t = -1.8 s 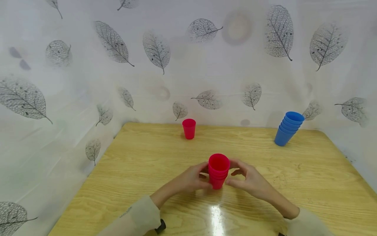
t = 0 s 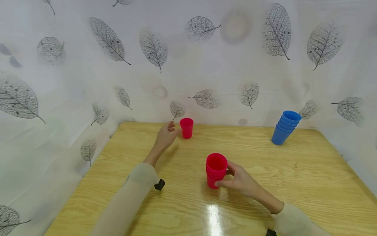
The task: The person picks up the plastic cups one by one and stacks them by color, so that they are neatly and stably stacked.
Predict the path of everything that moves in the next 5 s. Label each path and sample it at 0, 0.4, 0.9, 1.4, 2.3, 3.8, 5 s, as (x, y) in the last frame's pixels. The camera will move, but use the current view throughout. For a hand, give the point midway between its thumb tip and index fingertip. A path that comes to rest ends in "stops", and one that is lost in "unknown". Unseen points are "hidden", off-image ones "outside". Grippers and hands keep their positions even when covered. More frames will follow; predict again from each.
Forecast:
red plastic cup: (187, 128) (187, 128) (187, 128) (187, 128) (184, 132) (199, 136) (217, 149)
left hand: (177, 125) (182, 124) (184, 123) (187, 123) (185, 126) (199, 131) (218, 147)

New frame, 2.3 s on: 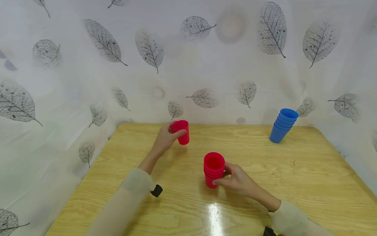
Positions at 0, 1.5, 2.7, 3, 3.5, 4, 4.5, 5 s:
stack of red plastic cups: (214, 171) (214, 171) (214, 174) (214, 174) (213, 176) (213, 175) (218, 166) (224, 156)
red plastic cup: (181, 132) (195, 136) (213, 148) (213, 151) (215, 158) (215, 159) (219, 151) (226, 142)
left hand: (183, 126) (196, 131) (215, 146) (215, 149) (216, 155) (207, 147) (194, 150) (185, 150)
right hand: (212, 175) (212, 176) (213, 176) (212, 177) (212, 176) (212, 176) (217, 169) (222, 159)

